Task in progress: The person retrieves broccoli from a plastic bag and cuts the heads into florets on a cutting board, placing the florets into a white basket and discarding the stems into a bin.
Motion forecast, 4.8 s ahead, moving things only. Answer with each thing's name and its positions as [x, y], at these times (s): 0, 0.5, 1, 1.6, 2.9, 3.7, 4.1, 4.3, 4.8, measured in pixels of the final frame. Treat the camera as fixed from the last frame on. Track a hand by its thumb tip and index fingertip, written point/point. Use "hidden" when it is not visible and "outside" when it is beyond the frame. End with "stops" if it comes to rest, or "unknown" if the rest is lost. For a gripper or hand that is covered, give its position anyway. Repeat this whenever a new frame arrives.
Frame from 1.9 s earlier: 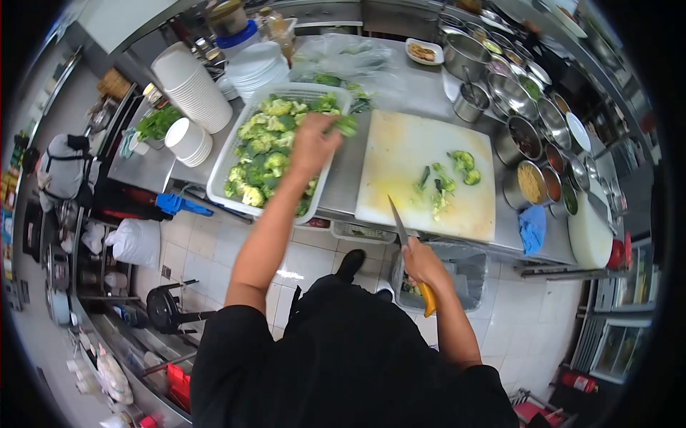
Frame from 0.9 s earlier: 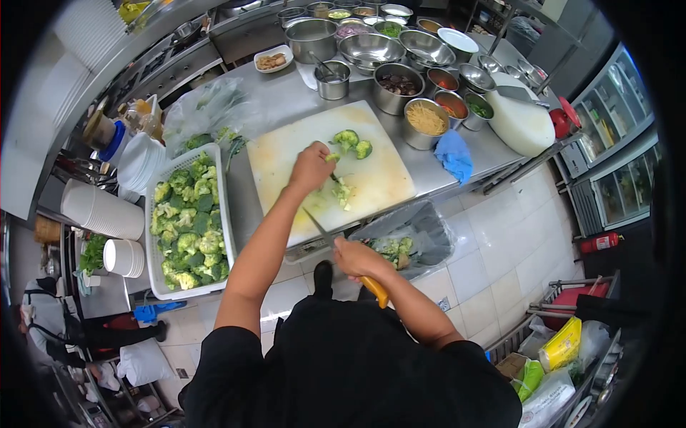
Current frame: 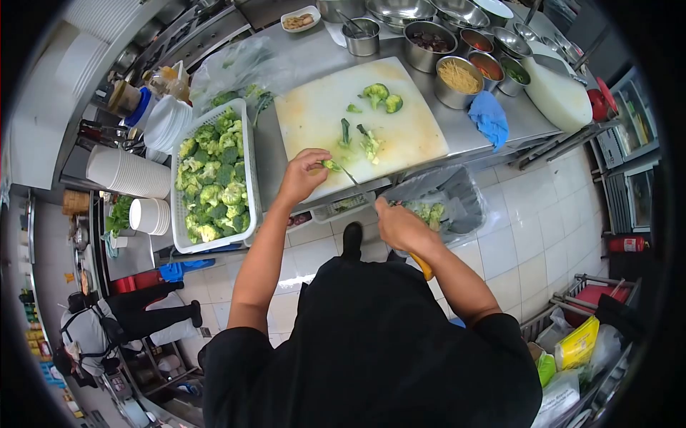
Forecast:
yellow-handled knife: [382, 214] [377, 209] [375, 208] [366, 214] [381, 194] [375, 202] [369, 201] [363, 208] [366, 217]
large broccoli floret: [375, 93] [375, 93] [375, 93] [375, 93] [348, 103] [331, 154] [324, 155] [322, 155] [314, 148]
small broccoli floret: [330, 165] [335, 168] [317, 169] [319, 171] hidden hidden hidden hidden hidden
left hand: [327, 167]/[331, 152] [333, 172]/[338, 159] [320, 159]/[314, 166] [321, 161]/[312, 171] [345, 107]/[338, 95] [331, 161]/[324, 145] [325, 159]/[311, 154] [325, 160]/[311, 156] [311, 135]/[304, 151]
right hand: [389, 218]/[386, 209] [377, 207]/[376, 201] [378, 214]/[376, 211] [367, 215]/[369, 208] [375, 185]/[381, 192] [372, 195]/[372, 188] [369, 201]/[368, 198] [357, 197]/[358, 199] [365, 218]/[365, 218]

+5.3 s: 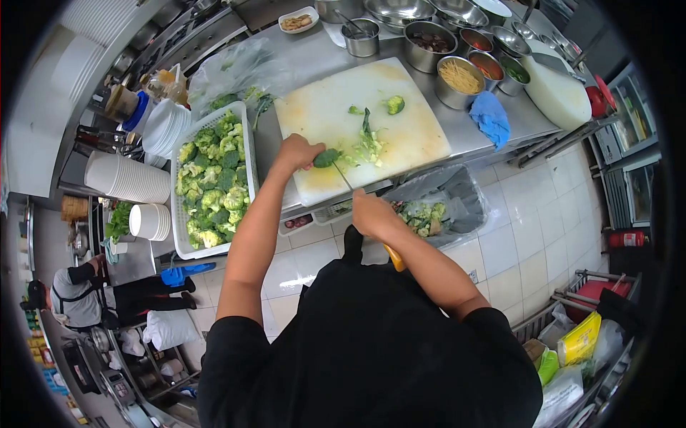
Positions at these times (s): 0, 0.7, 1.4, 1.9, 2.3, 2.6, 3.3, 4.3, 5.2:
yellow-handled knife: [364, 212] [371, 215] [359, 206] [356, 191] [368, 204] [366, 205] [384, 206] [386, 220] [372, 220]
large broccoli floret: [326, 158] [319, 161] [321, 160] [325, 158] [322, 156] [227, 169] hidden hidden hidden
round broccoli floret: [394, 105] [394, 105] [394, 105] [394, 105] [394, 105] [394, 105] [394, 105] [329, 166] [318, 160]
left hand: [325, 141]/[309, 159] [313, 165]/[319, 147] [315, 170]/[318, 149] [318, 167]/[325, 145] [317, 160]/[321, 145] [235, 173]/[226, 166] [285, 125]/[274, 105] [330, 170]/[323, 157] [317, 164]/[314, 148]
right hand: [360, 206]/[361, 200] [368, 208]/[373, 209] [358, 204]/[359, 200] [355, 196]/[355, 190] [364, 204]/[368, 199] [360, 204]/[370, 208] [376, 195]/[380, 201] [381, 214]/[389, 222] [368, 214]/[374, 218]

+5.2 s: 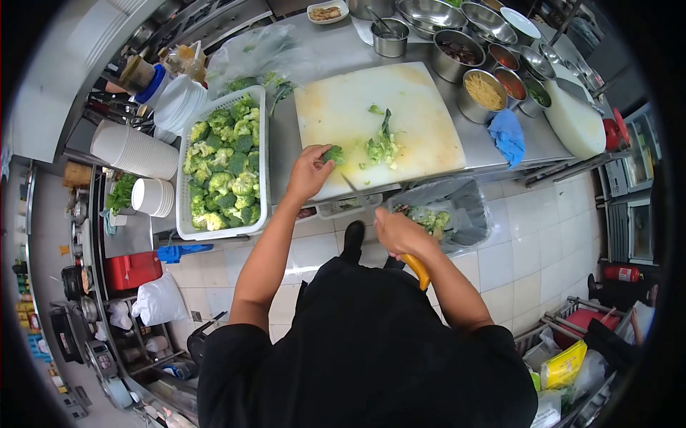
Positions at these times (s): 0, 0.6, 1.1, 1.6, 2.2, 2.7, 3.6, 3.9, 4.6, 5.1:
yellow-handled knife: [382, 223] [379, 215] [380, 213] [376, 221] [374, 218] [381, 201] [446, 163] [487, 180] [515, 203] [522, 212]
round broccoli floret: [333, 155] [337, 159] [325, 165] [327, 168] [324, 163] [215, 176] hidden hidden hidden hidden
pile of broccoli trimmings: [382, 146] [382, 146] [382, 146] [382, 146] [382, 146] [382, 146] [382, 146] [388, 152] [428, 223] [428, 223]
left hand: [333, 159]/[331, 143] [336, 167]/[338, 149] [324, 173]/[320, 161] [326, 177]/[324, 162] [324, 172]/[317, 156] [212, 183]/[202, 172] [377, 191]/[349, 135] [404, 170]/[397, 114] [416, 123]/[404, 91] [464, 158]/[465, 137]
right hand: [379, 217]/[384, 221] [379, 213]/[379, 208] [383, 215]/[383, 210] [382, 224]/[379, 216] [373, 216]/[373, 214] [374, 200]/[379, 205] [443, 155]/[438, 158] [485, 170]/[479, 175] [517, 192]/[511, 199] [521, 203]/[516, 210]

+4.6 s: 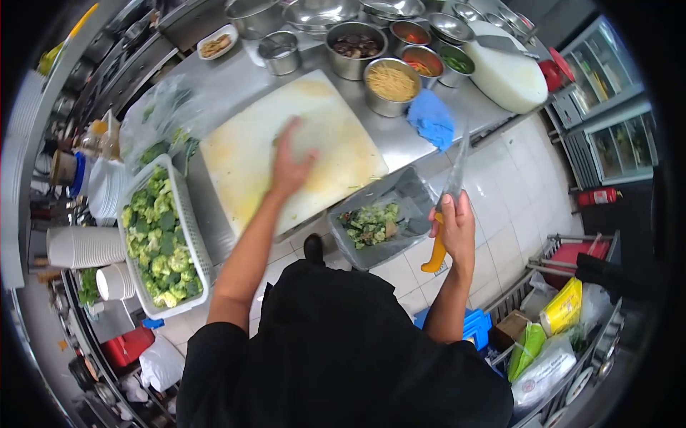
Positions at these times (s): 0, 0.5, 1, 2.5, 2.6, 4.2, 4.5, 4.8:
yellow-handled knife: [448, 203] [459, 208] [467, 228] [323, 149] stops
clear plastic bag: [161, 123] [161, 123] [161, 123] [164, 115] [162, 116] [161, 117] [168, 126] [179, 128]
left hand: [318, 149]/[297, 118] [381, 168]/[379, 142] [395, 203]/[395, 202] [112, 106]/[111, 108] [103, 108]/[103, 112] [149, 112]/[146, 116] [174, 104]/[171, 91] [187, 90]/[182, 83]
right hand: [448, 192]/[443, 199] [456, 201]/[452, 208] [469, 213]/[463, 219] [324, 162]/[327, 147] stops

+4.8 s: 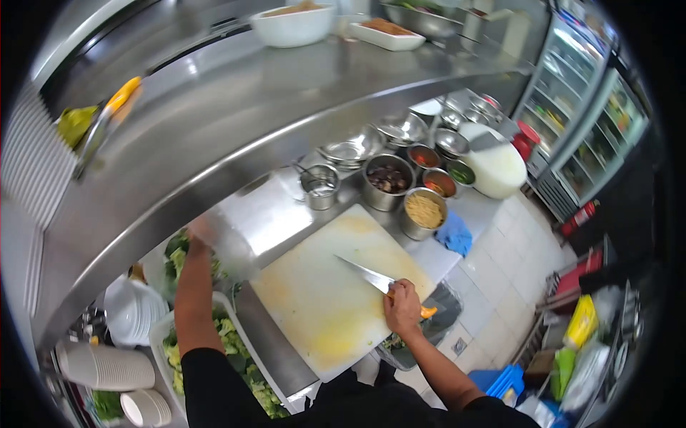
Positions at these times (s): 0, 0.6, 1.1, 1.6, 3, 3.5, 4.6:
yellow-handled knife: [387, 286] [387, 288] [431, 302] [450, 319] [394, 323] [383, 300] [393, 322]
whole broccoli head: hidden [201, 266] [285, 323] [353, 302] [349, 311] [322, 322] [350, 305]
left hand: [210, 214]/[206, 205] [208, 231]/[200, 243] [253, 321]/[275, 315] [334, 300]/[329, 304] [349, 312]/[332, 299] [321, 313]/[305, 308] [350, 286]/[342, 283]
right hand: [389, 293]/[394, 282] [390, 295]/[393, 285] [433, 305]/[426, 302] [450, 318]/[445, 320] [395, 319]/[394, 314] [381, 309]/[385, 295] [398, 327]/[396, 321]

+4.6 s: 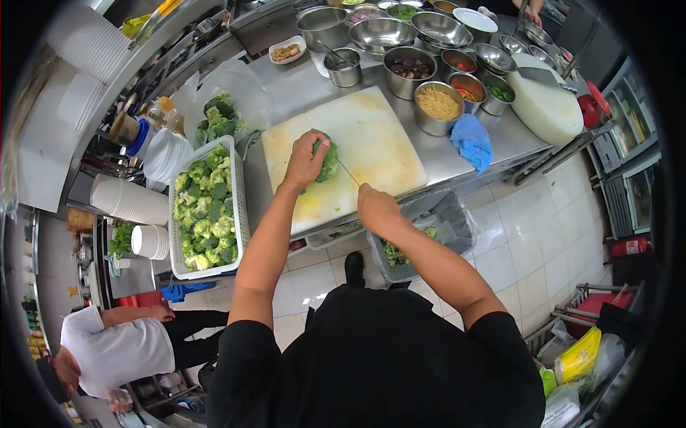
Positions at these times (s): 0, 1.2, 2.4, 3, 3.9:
yellow-handled knife: [364, 195] [363, 205] [370, 206] [379, 207] [364, 226]
whole broccoli head: [324, 159] [329, 170] [331, 165] [318, 171] [309, 180]
left hand: [327, 140]/[323, 137] [330, 164]/[326, 153] [335, 151]/[334, 147] [318, 166]/[311, 144] [308, 190]/[304, 170]
right hand: [366, 201]/[368, 197] [365, 213]/[367, 206] [370, 217]/[373, 210] [379, 213]/[377, 207] [369, 230]/[373, 230]

